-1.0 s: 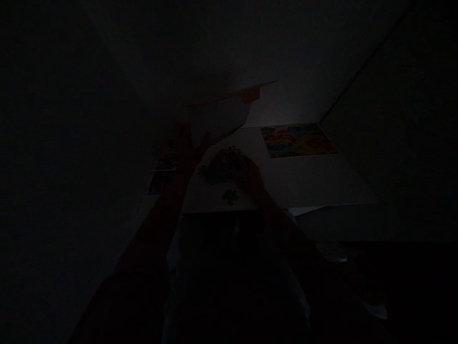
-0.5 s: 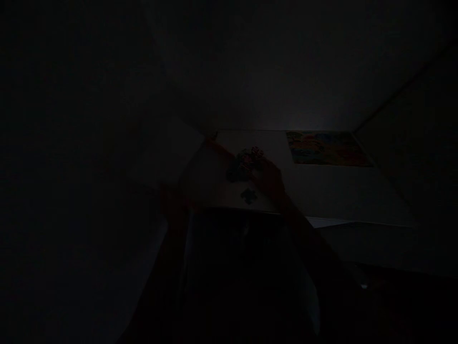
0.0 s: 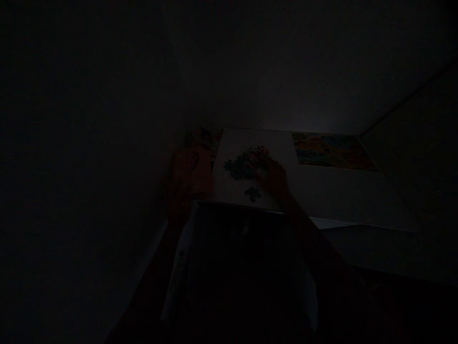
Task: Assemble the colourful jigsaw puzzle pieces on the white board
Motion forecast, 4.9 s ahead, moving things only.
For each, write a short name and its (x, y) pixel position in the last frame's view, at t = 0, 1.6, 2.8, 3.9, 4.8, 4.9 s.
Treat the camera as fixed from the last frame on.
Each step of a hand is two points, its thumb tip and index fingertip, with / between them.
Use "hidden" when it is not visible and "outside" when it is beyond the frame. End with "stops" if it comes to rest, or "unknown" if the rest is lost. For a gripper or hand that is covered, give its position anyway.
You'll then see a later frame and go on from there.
orange puzzle box: (192, 174) (192, 161) stops
pale orange jigsaw piece: hidden hidden hidden (371, 125) (271, 156) (256, 175)
left hand: (187, 193)/(189, 183) (246, 184)/(244, 178) (245, 164)/(245, 163) (352, 133)/(357, 113) (276, 166)/(276, 151) (260, 179)/(258, 168)

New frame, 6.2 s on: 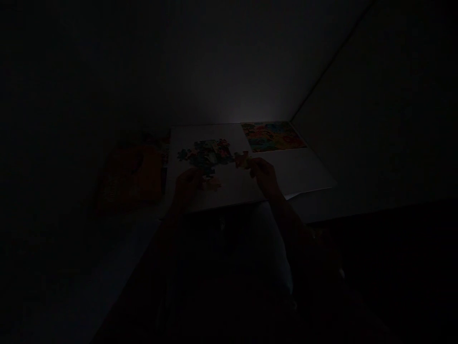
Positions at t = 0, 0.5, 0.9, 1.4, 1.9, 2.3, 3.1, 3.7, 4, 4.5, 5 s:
pale orange jigsaw piece: (210, 183) (213, 184) (212, 183) (211, 183) hidden hidden hidden hidden hidden (197, 184) (198, 183)
yellow and orange jigsaw piece: (242, 160) (268, 172) (258, 173) (258, 173) (258, 172) (278, 165) stops
dark red jigsaw piece: hidden hidden (215, 178) (240, 167) (223, 180) (223, 181) (208, 183) stops
red and pink jigsaw piece: hidden hidden hidden hidden hidden (224, 145) (223, 151) (219, 168) (215, 176) (213, 174) (210, 179)
left hand: (204, 169)/(201, 180) (216, 180)/(211, 170) (219, 183)/(208, 172) (211, 175)/(204, 172) (221, 187)/(214, 175) (220, 185)/(218, 176) (198, 187)/(201, 181) (203, 175)/(202, 172) (208, 175)/(206, 181) (193, 173)/(190, 178) (195, 177)/(192, 179)
right hand: (248, 160)/(247, 167) (262, 167)/(264, 169) (216, 177)/(217, 178) (245, 170)/(241, 170) (254, 172)/(260, 168) (277, 166)/(275, 163) (221, 157)/(225, 149) (219, 174)/(220, 160) (215, 184)/(215, 168) (217, 180)/(223, 168) (213, 173)/(215, 177)

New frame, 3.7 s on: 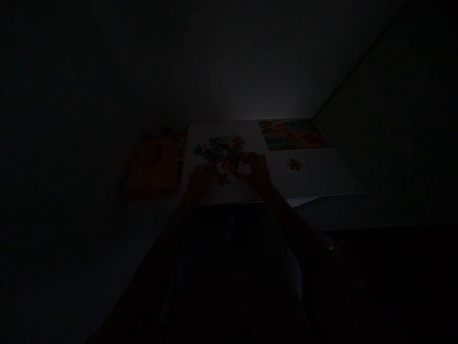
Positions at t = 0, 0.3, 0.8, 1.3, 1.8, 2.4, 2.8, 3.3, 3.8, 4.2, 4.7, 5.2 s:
red and pink jigsaw piece: (233, 163) (228, 171) (226, 169) (223, 174) stops
left hand: (216, 169)/(215, 167) (221, 170)/(219, 175) (207, 167)/(204, 172) (208, 171)/(206, 173) (205, 170)/(199, 164) (209, 174)/(207, 172) (207, 173)/(206, 172) (225, 187)/(216, 168) (225, 185)/(218, 169) (224, 184)/(223, 172) (222, 183)/(217, 168) (223, 183)/(218, 171)
right hand: (232, 170)/(233, 156) (227, 179)/(228, 163) (229, 176)/(236, 164) (226, 168)/(228, 173) (232, 169)/(237, 173) (228, 148)/(239, 144) (230, 150)/(234, 139) (238, 157)/(244, 149) (236, 155)/(241, 150) (238, 157)/(242, 151) (238, 158)/(240, 144) (228, 165)/(234, 155)

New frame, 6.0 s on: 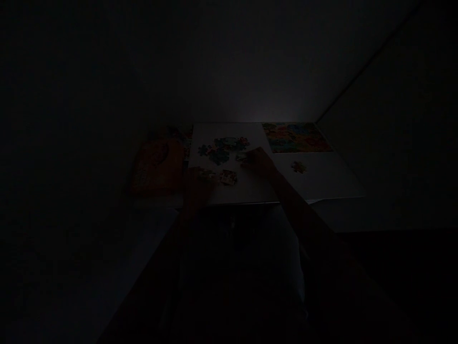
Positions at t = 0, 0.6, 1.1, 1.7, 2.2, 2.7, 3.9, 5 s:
whitish patterned jigsaw piece: (242, 158) (250, 154) (258, 157) (247, 175) stops
green jigsaw piece: hidden hidden (249, 161) (247, 160) (252, 159) (262, 162) (254, 164) (261, 164)
orange and red jigsaw piece: hidden hidden hidden hidden hidden (262, 147) (237, 175) (236, 172)
left hand: (213, 179)/(201, 167) (230, 183)/(224, 170) (219, 179)/(215, 170) (228, 183)/(223, 170) (227, 181)/(223, 175) (227, 181)/(223, 176) (224, 176)/(218, 173) (227, 179)/(218, 170)
right hand: (242, 165)/(245, 156) (250, 160)/(255, 148) (255, 169)/(262, 151) (244, 165)/(251, 154) (249, 158)/(249, 157) (271, 131)/(267, 141) (253, 167)/(258, 157) (260, 166)/(262, 158)

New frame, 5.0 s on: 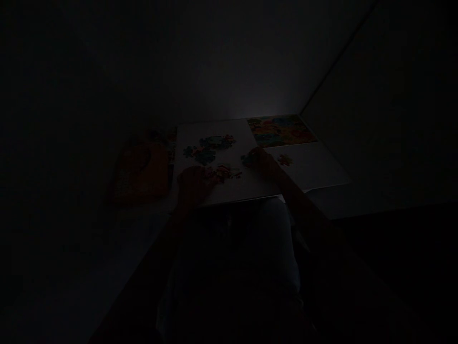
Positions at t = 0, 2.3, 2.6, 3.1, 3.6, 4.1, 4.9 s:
green jigsaw piece: (248, 161) (283, 160) stops
pale teal jigsaw piece: hidden hidden hidden (228, 141) (226, 143) (220, 132) (231, 150)
left hand: (215, 179)/(205, 171) (190, 153)/(192, 153) (192, 147)/(194, 155) (218, 160)/(217, 167) (203, 183)/(192, 171) stops
right hand: (247, 163)/(249, 155) (283, 169)/(288, 165) (286, 167)/(290, 167) (233, 168)/(235, 174) (222, 150)/(223, 142) (223, 131)/(225, 137) (240, 156)/(242, 152)

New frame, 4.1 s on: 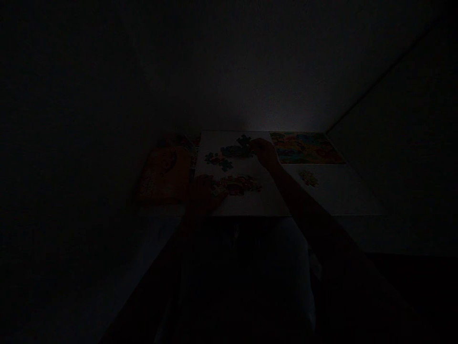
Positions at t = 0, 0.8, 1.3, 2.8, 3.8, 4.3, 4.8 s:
pale teal jigsaw piece: (244, 142) (261, 165) (254, 176) (249, 180) stops
dark blue jigsaw piece: hidden hidden hidden (250, 151) (245, 154) (248, 151) (260, 150)
right hand: (248, 142)/(248, 148) (272, 172)/(271, 167) (261, 180)/(263, 176) (278, 167)/(276, 167) (240, 160)/(243, 153) (242, 157)/(245, 154) (257, 153)/(264, 147)

